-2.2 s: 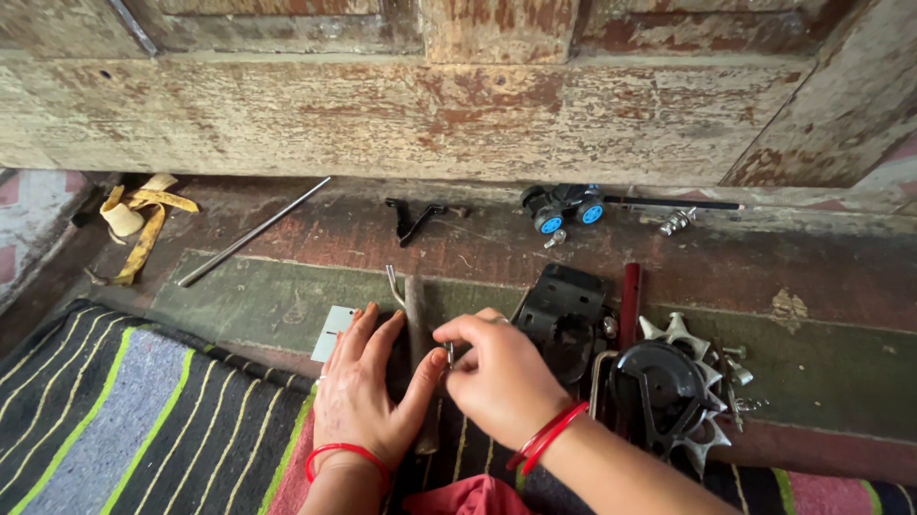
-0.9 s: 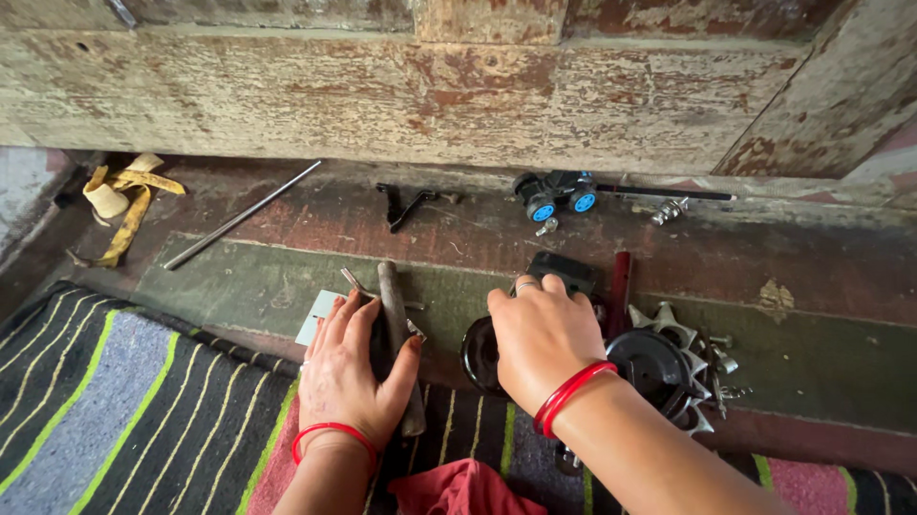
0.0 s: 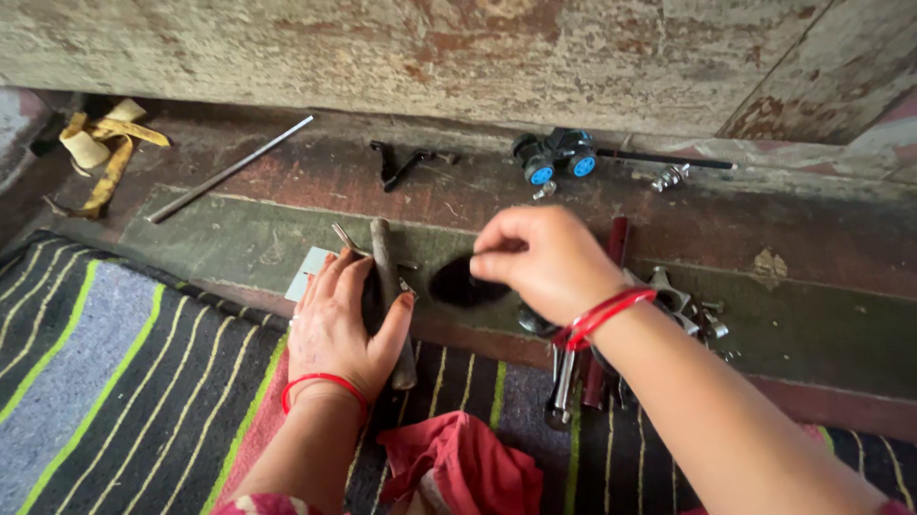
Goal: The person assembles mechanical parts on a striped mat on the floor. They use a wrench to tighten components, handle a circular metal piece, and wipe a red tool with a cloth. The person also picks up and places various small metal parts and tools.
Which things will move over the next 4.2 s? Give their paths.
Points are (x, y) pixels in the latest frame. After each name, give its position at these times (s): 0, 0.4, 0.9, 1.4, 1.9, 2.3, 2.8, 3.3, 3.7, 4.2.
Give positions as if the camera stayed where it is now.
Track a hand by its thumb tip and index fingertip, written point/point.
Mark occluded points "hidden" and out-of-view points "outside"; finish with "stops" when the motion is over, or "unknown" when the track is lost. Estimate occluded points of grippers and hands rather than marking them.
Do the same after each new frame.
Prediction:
black round metal disc with shiny rim: (467, 282) (419, 271) (396, 288) (385, 283) (374, 276) stops
small black rounded metal part: (536, 320) (526, 308) (517, 296) (509, 286) (462, 275) (422, 289) (414, 291) stops
black plate with holes: (559, 242) (559, 242) (559, 242) (559, 242) (559, 242) (559, 242) (559, 242) (542, 251) (540, 252) (528, 242)
left hand: (405, 297)/(363, 259) (409, 308)/(335, 226) (411, 305)/(376, 249) (408, 304)/(370, 244) (416, 296)/(370, 244) (404, 290)/(353, 238) stops
right hand: (477, 268)/(484, 258) (445, 277)/(448, 232) (461, 237)/(474, 196) (492, 319)/(523, 268) (466, 284)/(468, 237) (435, 304)/(431, 255) (461, 286)/(463, 262) (565, 293)/(561, 274) (578, 292)/(577, 268) (559, 295)/(554, 285)

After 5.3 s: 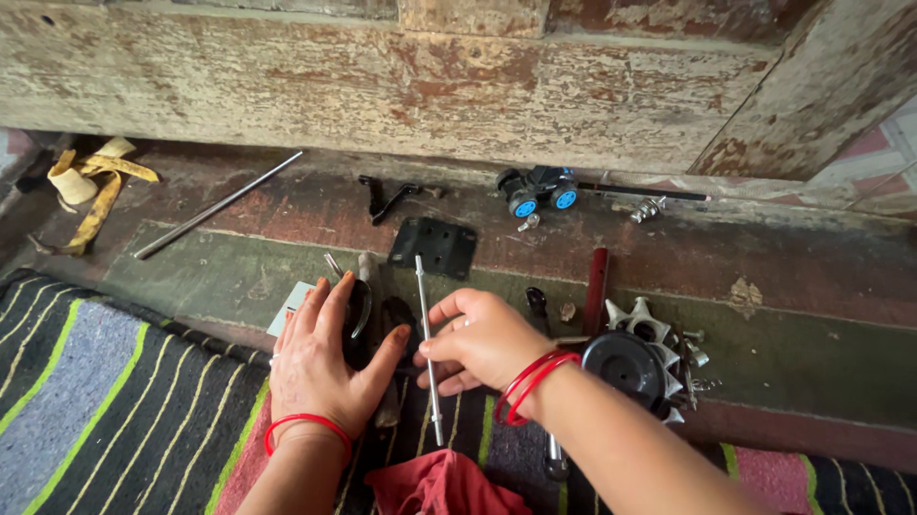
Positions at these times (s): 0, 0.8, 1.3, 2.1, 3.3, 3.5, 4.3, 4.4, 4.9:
flat black metal link bar: (539, 318) (539, 318) (539, 318) (539, 318) (539, 318) (539, 318) (539, 318) (539, 318) (521, 395)
right hand: (427, 341)/(426, 323) (470, 311)/(473, 293) (444, 316)/(422, 281) (432, 325)/(433, 315) (422, 318)/(417, 264) (420, 314)/(415, 281) (506, 330)/(491, 320) (511, 322)/(491, 312) (510, 359)/(515, 330)

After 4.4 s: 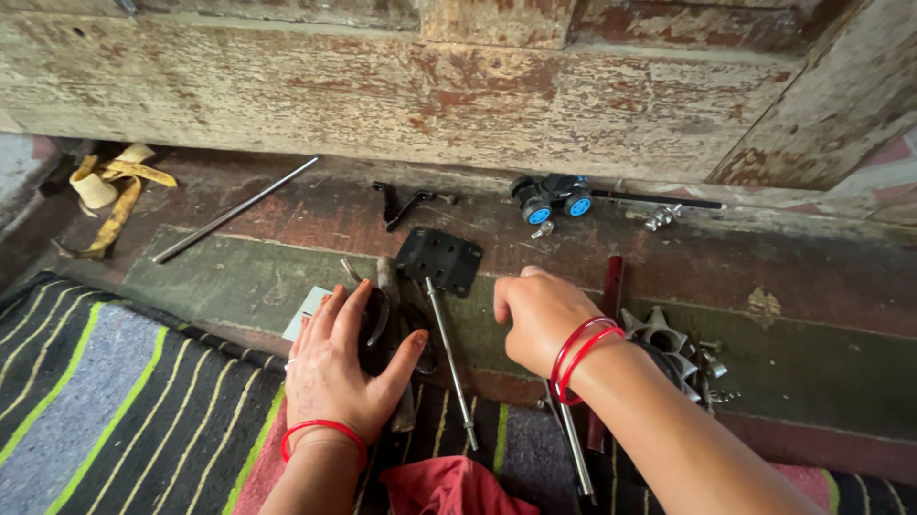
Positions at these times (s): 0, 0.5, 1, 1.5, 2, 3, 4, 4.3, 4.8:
flat black metal link bar: (553, 403) (539, 400) (529, 389) (496, 337) (443, 355) (451, 354) stops
L-shaped silver wrench rod: (575, 443) (575, 443) (575, 443) (575, 443) (575, 443) (569, 429) (512, 299) (533, 235) (423, 234)
thin dark metal rod: hidden hidden hidden hidden hidden hidden (474, 354) (469, 321) (462, 271)
left hand: (419, 335)/(360, 280) (419, 336)/(363, 282) (417, 333)/(359, 278) (415, 333)/(358, 279) (423, 341)/(355, 281) (421, 335)/(359, 280) (403, 274)/(375, 231) (461, 277)/(460, 299) (405, 269)/(415, 281)
right hand: (527, 327)/(508, 317) (527, 364)/(532, 335) (520, 354)/(536, 346) (486, 301)/(496, 303) (465, 311)/(459, 319) (531, 400)/(566, 399) (505, 332)/(500, 340) (491, 268)/(475, 273) (506, 250)/(492, 243)

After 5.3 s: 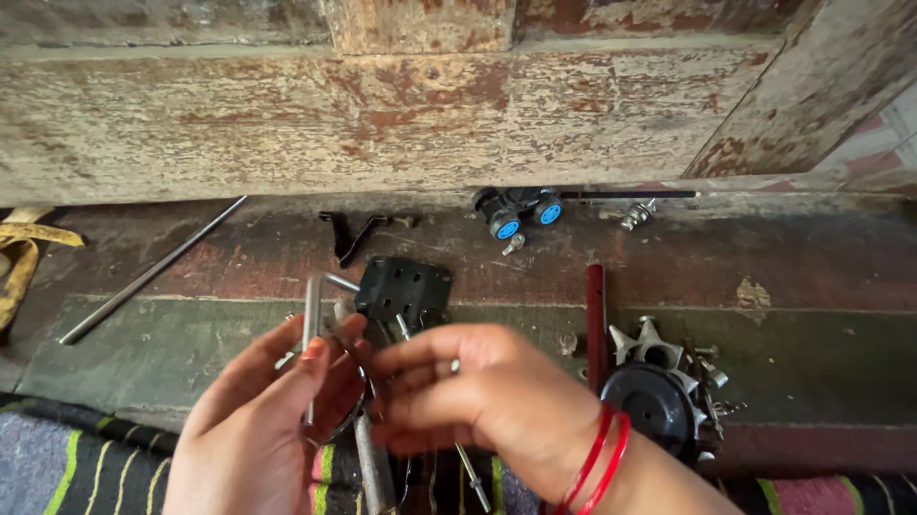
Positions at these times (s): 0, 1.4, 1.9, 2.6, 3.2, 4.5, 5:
thin straight silver rod with nut: (461, 455) (461, 455) (461, 455) (461, 455) (440, 416) (477, 398) (390, 431)
L-shaped silver wrench rod: (311, 336) (377, 356) (374, 385) (375, 446) (336, 431) (334, 458) (331, 505)
thin dark metal rod: (358, 365) (406, 340) (394, 353) (380, 353) (381, 344) (388, 402) hidden
left hand: (309, 349)/(323, 319) (396, 374)/(402, 357) (393, 364)/(403, 371) (370, 373)/(403, 374) (332, 342)/(363, 356) (350, 344)/(382, 375) (362, 366)/(395, 405)
right hand: (408, 408)/(377, 381) (392, 406)/(384, 423) (385, 403)/(379, 427) (381, 397)/(400, 423) (438, 429)/(467, 435) (457, 395)/(482, 405) (404, 450)/(400, 437)

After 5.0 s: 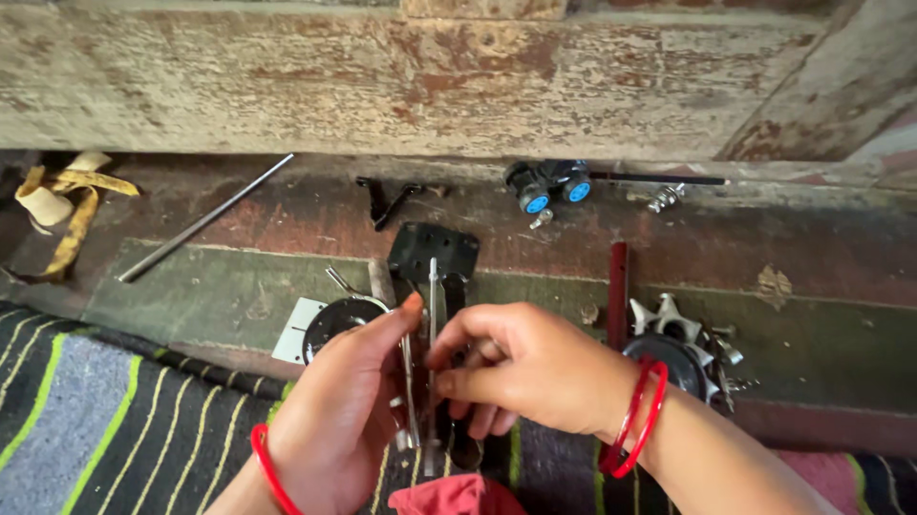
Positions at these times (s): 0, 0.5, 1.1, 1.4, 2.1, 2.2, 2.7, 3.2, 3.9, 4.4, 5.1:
thin straight silver rod with nut: (433, 365) (425, 384) (494, 424) (540, 377) (542, 332) stops
L-shaped silver wrench rod: (410, 389) (407, 435) (448, 501) (449, 483) (493, 471) stops
dark red metal tube: (616, 308) (616, 308) (616, 308) (616, 308) (616, 308) (616, 313) (614, 336) (613, 352) (591, 354) (521, 351) (438, 323)
curved black metal bracket: hidden (690, 463) hidden hidden (590, 399) (568, 360) (506, 363) (415, 364) hidden hidden hidden
left hand: (407, 309)/(435, 347) (420, 297)/(431, 313) (461, 289)/(454, 301) (463, 290)/(447, 304) (460, 284)/(446, 292) (475, 283)/(475, 293) (514, 291)/(526, 328) (420, 265)/(432, 280) (461, 326)/(439, 331) (447, 335)/(443, 325) (444, 329)/(456, 298)
right hand: (442, 385)/(437, 376) (583, 280)/(578, 285) (618, 375)/(614, 340) (622, 387)/(638, 326) (652, 343)/(649, 315) (632, 323)/(623, 297) (529, 262)/(555, 242) (602, 378)/(642, 368) (565, 412)/(594, 440) (507, 395)/(518, 436) (491, 457)/(515, 448)

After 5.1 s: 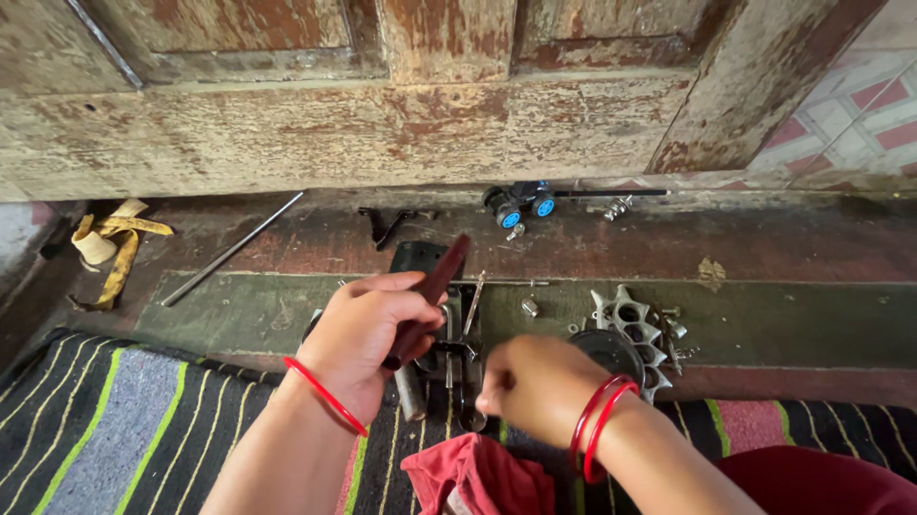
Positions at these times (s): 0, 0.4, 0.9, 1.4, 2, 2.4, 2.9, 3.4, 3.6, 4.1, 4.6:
dark red metal tube: (428, 300) (462, 314) (443, 322) (423, 332) (414, 313) (377, 293) (378, 286) (412, 292) (401, 280) (437, 296) (427, 289)
red cloth rag: (476, 478) (480, 483) (474, 422) (471, 435) (466, 433) (434, 419) (436, 422) (458, 435) (436, 421) (450, 431) (438, 431)
left hand: (434, 307)/(443, 288) (454, 320)/(457, 300) (437, 342)/(451, 346) (416, 309)/(427, 333) (363, 257)/(388, 307) (346, 266)/(391, 287) (348, 254)/(360, 266) (346, 266)/(363, 264) (369, 262)/(376, 269) (379, 264)/(382, 276) (385, 274)/(386, 266)
right hand: (475, 405)/(495, 401) (475, 490)/(479, 455) (481, 327)/(485, 323) (482, 330)/(451, 306) (480, 321)/(453, 304) (441, 317)/(417, 280) (432, 335)/(411, 280) (477, 337)/(467, 307) (447, 350)/(431, 268) (496, 347)/(470, 324) (476, 339)/(460, 272)

